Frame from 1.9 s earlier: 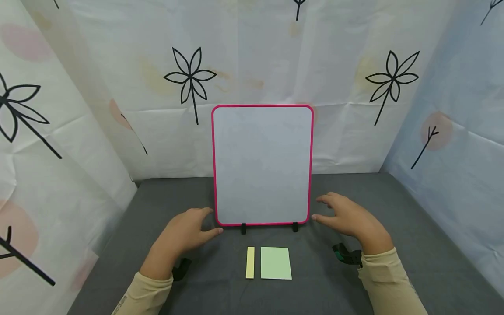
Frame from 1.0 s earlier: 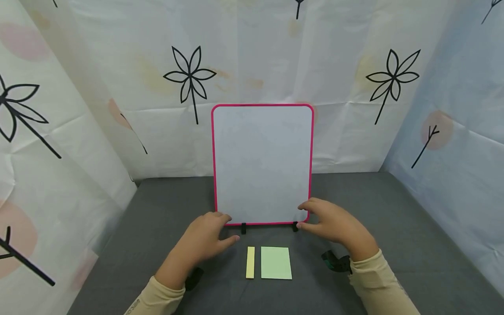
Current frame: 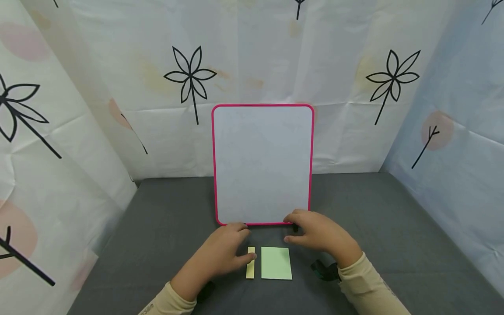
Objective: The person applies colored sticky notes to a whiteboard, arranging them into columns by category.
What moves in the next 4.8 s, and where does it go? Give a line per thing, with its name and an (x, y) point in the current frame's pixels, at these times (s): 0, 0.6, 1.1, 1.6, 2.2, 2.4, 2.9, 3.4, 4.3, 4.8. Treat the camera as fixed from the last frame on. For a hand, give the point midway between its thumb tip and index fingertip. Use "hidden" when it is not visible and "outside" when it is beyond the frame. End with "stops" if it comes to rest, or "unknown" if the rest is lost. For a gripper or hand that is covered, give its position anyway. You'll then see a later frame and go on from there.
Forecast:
left hand: (251, 247) (251, 258) (249, 263) (249, 267) stops
right hand: (285, 234) (272, 245) (263, 257) (259, 262) (256, 264) (255, 265) (255, 264) (254, 266) stops

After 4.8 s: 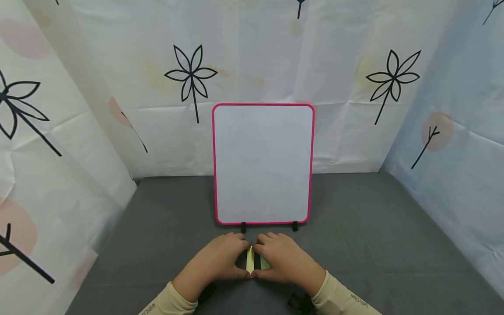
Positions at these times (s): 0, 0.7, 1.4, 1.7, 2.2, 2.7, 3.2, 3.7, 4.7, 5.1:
narrow yellow sticky note: (250, 262) (250, 261) (250, 258) (250, 257) (251, 256) (250, 258) (249, 257) (250, 254) (257, 248) (257, 247)
left hand: (249, 268) (249, 267) (248, 264) (248, 263) (247, 263) (246, 262) (248, 264) (241, 257) (250, 276) (249, 273)
right hand: (252, 268) (254, 268) (254, 266) (254, 264) (254, 262) (254, 265) (253, 264) (257, 257) (258, 252) (258, 252)

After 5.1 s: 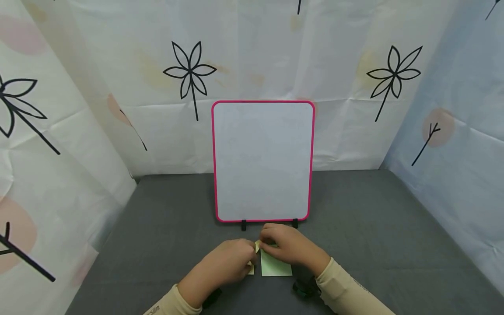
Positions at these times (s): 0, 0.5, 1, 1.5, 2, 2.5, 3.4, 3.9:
narrow yellow sticky note: (257, 245) (258, 244) (258, 243) (259, 240) (260, 236) (263, 228) (293, 153) (291, 146)
right hand: (259, 249) (260, 248) (262, 245) (264, 242) (267, 237) (272, 232) (304, 162) (300, 154)

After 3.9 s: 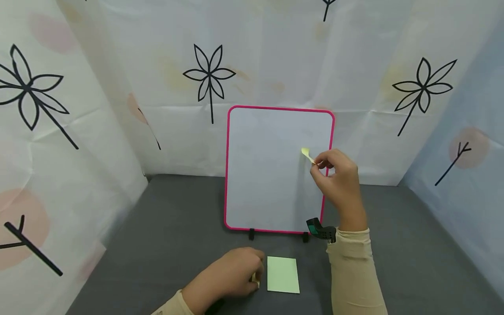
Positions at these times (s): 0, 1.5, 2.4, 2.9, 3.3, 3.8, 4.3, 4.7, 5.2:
narrow yellow sticky note: (308, 156) (304, 164) stops
left hand: (255, 287) (286, 248) (305, 168) (304, 170) unknown
right hand: (317, 165) (308, 174) (310, 170) (309, 169) (308, 170) (310, 162) (307, 160) (306, 161) (310, 163)

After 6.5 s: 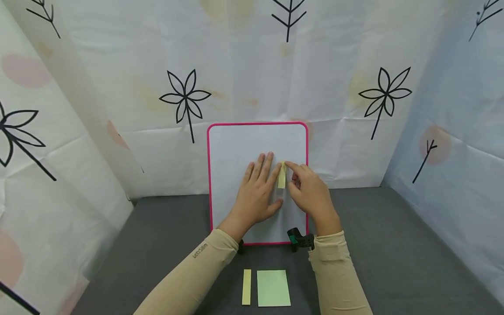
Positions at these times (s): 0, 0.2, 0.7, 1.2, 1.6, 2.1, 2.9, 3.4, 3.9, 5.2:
left hand: (281, 183) (281, 182) (281, 184) (281, 183) (280, 185) (264, 200) (240, 225) (238, 241) (239, 256) (241, 286)
right hand: (287, 172) (287, 173) (288, 174) (286, 175) (287, 174) (279, 177) (258, 193) (247, 207) (235, 228) (251, 276)

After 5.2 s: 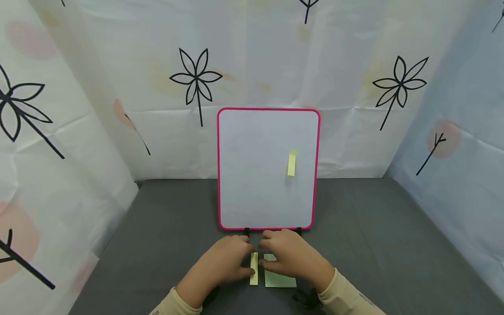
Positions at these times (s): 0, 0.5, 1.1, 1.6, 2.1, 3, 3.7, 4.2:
right hand: (260, 260) (256, 269) (255, 274) stops

